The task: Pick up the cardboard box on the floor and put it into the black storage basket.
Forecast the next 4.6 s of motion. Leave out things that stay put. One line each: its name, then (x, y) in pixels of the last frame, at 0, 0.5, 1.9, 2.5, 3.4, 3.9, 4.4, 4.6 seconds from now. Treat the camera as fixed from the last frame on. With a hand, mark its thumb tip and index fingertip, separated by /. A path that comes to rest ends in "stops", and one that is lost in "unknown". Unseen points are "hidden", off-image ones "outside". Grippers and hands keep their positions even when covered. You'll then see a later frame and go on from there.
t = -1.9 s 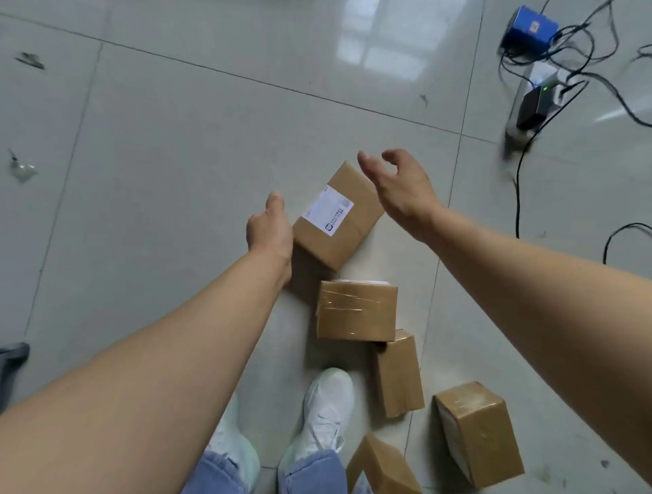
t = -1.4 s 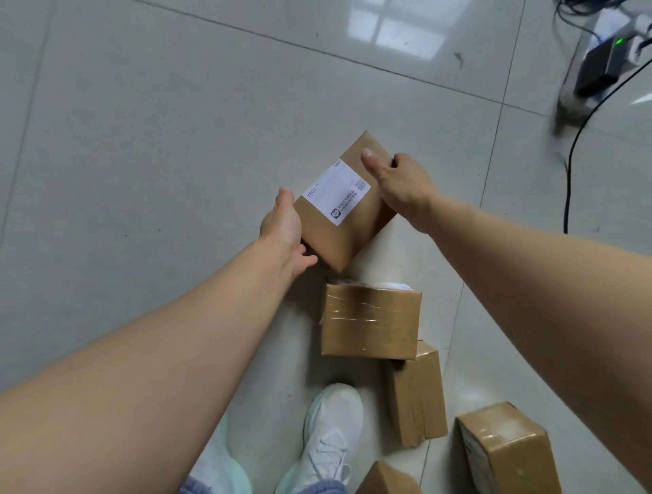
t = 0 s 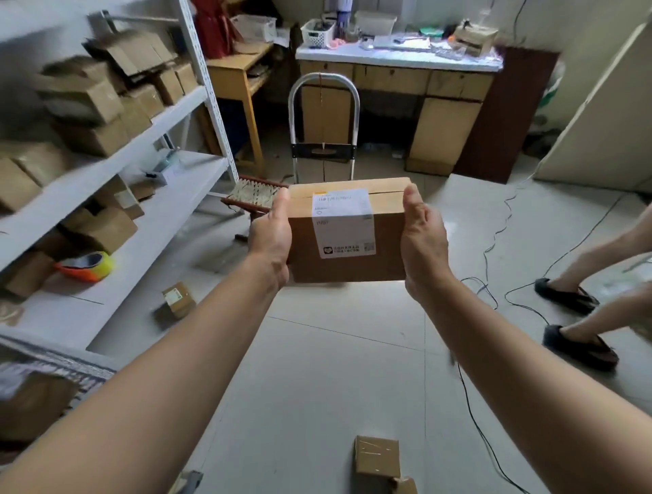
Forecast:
cardboard box marked 2617: (346, 231) (275, 194) outside hidden outside outside outside outside
left hand: (282, 186)/(300, 211) (201, 177)/(212, 181) outside unknown
right hand: (408, 177)/(394, 207) (362, 118)/(353, 154) outside unknown

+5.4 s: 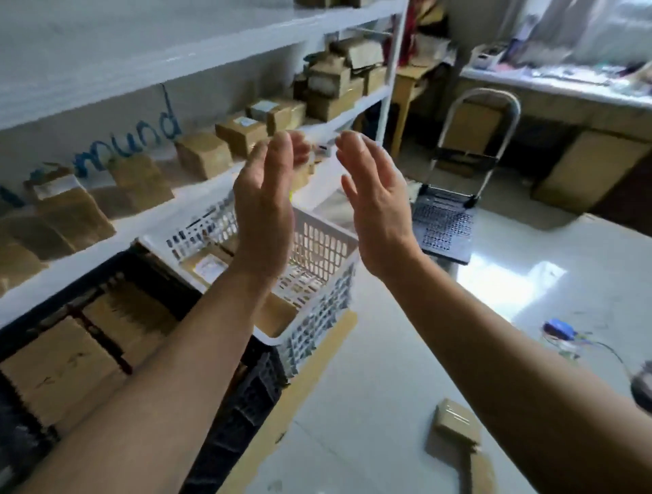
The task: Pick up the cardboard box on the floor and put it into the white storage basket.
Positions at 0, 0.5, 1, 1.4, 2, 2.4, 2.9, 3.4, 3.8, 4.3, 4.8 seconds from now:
small cardboard box with white label: hidden outside outside outside outside outside outside outside outside outside (562, 300)
left hand: (276, 137)/(308, 137) outside outside outside outside outside outside outside outside outside (499, 235)/(530, 251)
right hand: (346, 148)/(335, 139) outside outside outside outside outside outside outside outside outside outside/(593, 268)

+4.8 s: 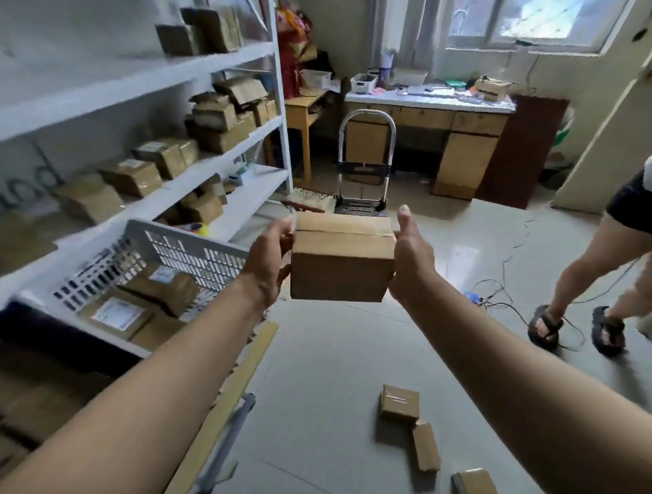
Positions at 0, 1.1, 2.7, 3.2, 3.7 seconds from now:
small cardboard box with white label: (341, 257) (112, 243) (185, 284) (190, 292) (186, 289)
left hand: (293, 219)/(316, 226) (66, 262)/(73, 248) (167, 271)/(171, 278) (182, 273)/(186, 287) (165, 267)/(171, 274)
right hand: (401, 198)/(379, 231) (145, 219)/(149, 222) unknown

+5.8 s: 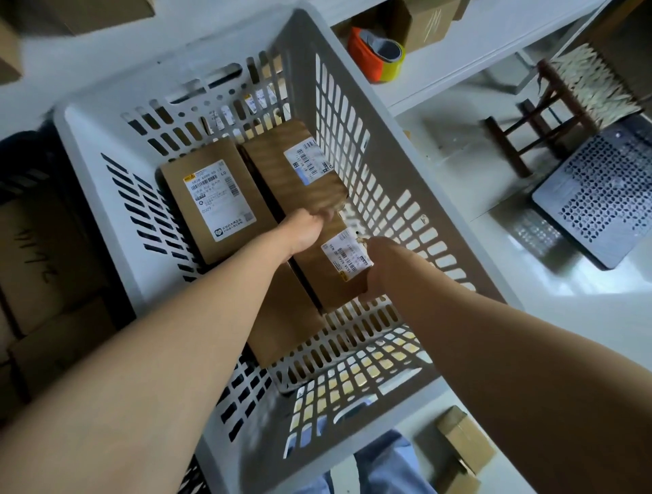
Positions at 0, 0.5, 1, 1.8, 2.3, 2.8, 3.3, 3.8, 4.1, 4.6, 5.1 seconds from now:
left hand: (333, 205)/(317, 214) (332, 203)/(317, 216) (309, 182)/(307, 195) unknown

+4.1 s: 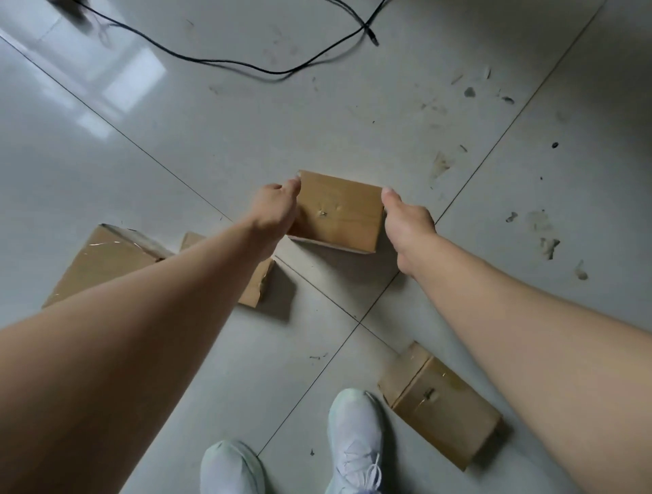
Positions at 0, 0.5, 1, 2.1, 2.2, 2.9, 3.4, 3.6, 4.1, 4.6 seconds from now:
taped cardboard box with long label: (337, 212) (345, 188) hidden hidden hidden hidden hidden hidden hidden hidden
left hand: (294, 179)/(305, 200) (300, 134)/(311, 162) unknown
right hand: (387, 185)/(385, 213) (400, 147)/(393, 181) unknown

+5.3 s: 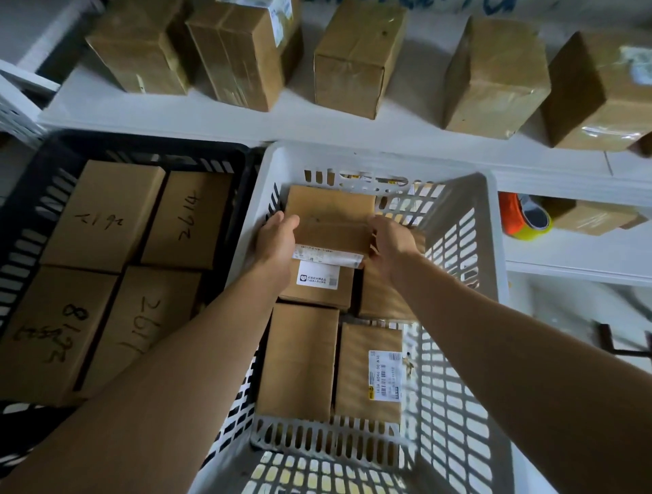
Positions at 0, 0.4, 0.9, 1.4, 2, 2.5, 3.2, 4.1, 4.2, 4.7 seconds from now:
left hand: (296, 216)/(282, 210) (300, 199)/(292, 210) (289, 111)/(302, 112) unknown
right hand: (366, 223)/(361, 219) (374, 212)/(368, 215) (431, 114)/(402, 117) unknown

